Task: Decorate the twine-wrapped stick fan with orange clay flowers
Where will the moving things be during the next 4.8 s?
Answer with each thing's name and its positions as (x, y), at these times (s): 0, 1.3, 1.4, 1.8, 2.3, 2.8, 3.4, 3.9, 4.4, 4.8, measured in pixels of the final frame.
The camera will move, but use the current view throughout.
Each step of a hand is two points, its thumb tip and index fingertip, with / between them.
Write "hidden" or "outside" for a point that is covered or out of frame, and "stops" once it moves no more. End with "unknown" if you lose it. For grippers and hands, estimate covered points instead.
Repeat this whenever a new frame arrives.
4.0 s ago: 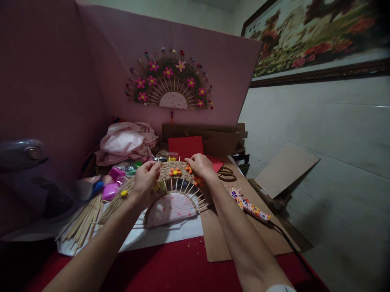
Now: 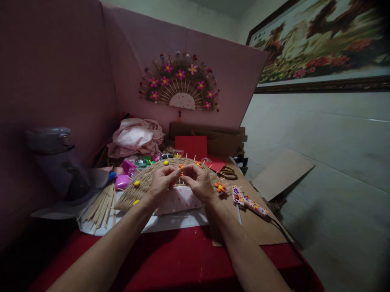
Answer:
left hand: (183, 169)/(177, 177) (176, 168)/(175, 168) (175, 165)/(174, 171) (175, 171)/(176, 169) (182, 171)/(180, 175) (180, 167)/(181, 177) (181, 171)/(177, 179) (180, 169)/(180, 178) stops
right hand: (180, 177)/(181, 172) (177, 177)/(177, 178) (176, 178)/(176, 180) (181, 174)/(180, 176) stops

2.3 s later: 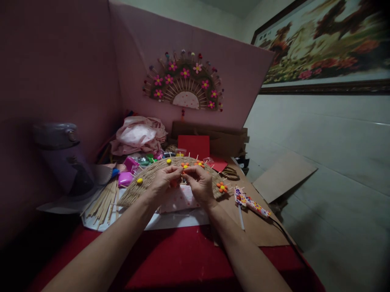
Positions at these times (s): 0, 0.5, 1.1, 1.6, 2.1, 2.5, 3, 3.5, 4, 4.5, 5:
left hand: (185, 169)/(183, 173) (183, 166)/(183, 175) (184, 170)/(180, 177) (183, 168)/(182, 176) (184, 169)/(183, 177) (185, 170)/(183, 177) (185, 170)/(183, 176) (185, 169)/(183, 177) (185, 170)/(183, 176) (180, 165)/(178, 169) (176, 174)/(177, 167)
right hand: (183, 174)/(184, 174) (185, 173)/(184, 173) (185, 173)/(184, 171) (186, 172)/(185, 172) (186, 173)/(185, 173) (185, 173)/(185, 173) (186, 172)/(186, 171) (186, 172)/(185, 173) (185, 174)/(184, 173) (188, 170)/(190, 170) (189, 169)/(189, 168)

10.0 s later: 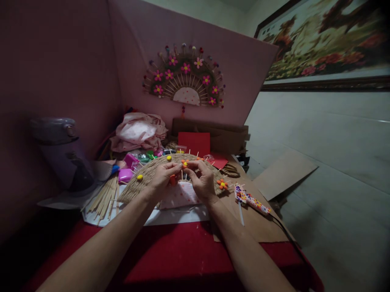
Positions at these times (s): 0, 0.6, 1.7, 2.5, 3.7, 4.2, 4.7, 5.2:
left hand: (185, 165)/(182, 172) (184, 162)/(183, 171) (176, 148)/(177, 148) (175, 143)/(179, 142) (168, 149)/(170, 147) (165, 150)/(165, 150) (165, 153)/(165, 152) (164, 153)/(165, 154)

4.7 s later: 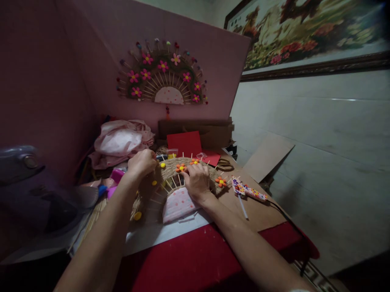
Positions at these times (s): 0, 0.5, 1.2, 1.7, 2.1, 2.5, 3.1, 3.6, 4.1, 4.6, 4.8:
right hand: (182, 172)/(186, 173) (189, 178)/(184, 171) (186, 181)/(181, 171) (185, 181)/(179, 174) (188, 181)/(186, 180) (191, 175)/(185, 176) (189, 176)/(183, 178) (191, 175)/(185, 176) (190, 175)/(186, 175) (188, 180)/(183, 174) (188, 180)/(183, 174)

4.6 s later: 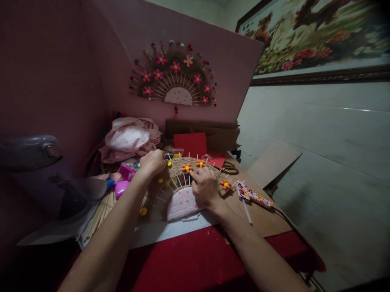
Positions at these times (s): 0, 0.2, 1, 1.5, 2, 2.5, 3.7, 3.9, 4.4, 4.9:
left hand: (166, 161)/(164, 162) (167, 161)/(165, 161) (164, 161)/(165, 162) (164, 161)/(164, 161) (164, 161)/(164, 162) (164, 161)/(165, 162) (163, 162)/(165, 162) (164, 161)/(165, 162) (164, 162)/(165, 162) (170, 145)/(170, 140)
right hand: (194, 180)/(189, 174) (194, 180)/(189, 174) (192, 176)/(187, 167) (199, 172)/(193, 165) (196, 174)/(189, 167) (194, 179)/(188, 171) (197, 175)/(189, 169) (195, 178)/(187, 171) (199, 173)/(192, 166) (208, 168)/(200, 160)

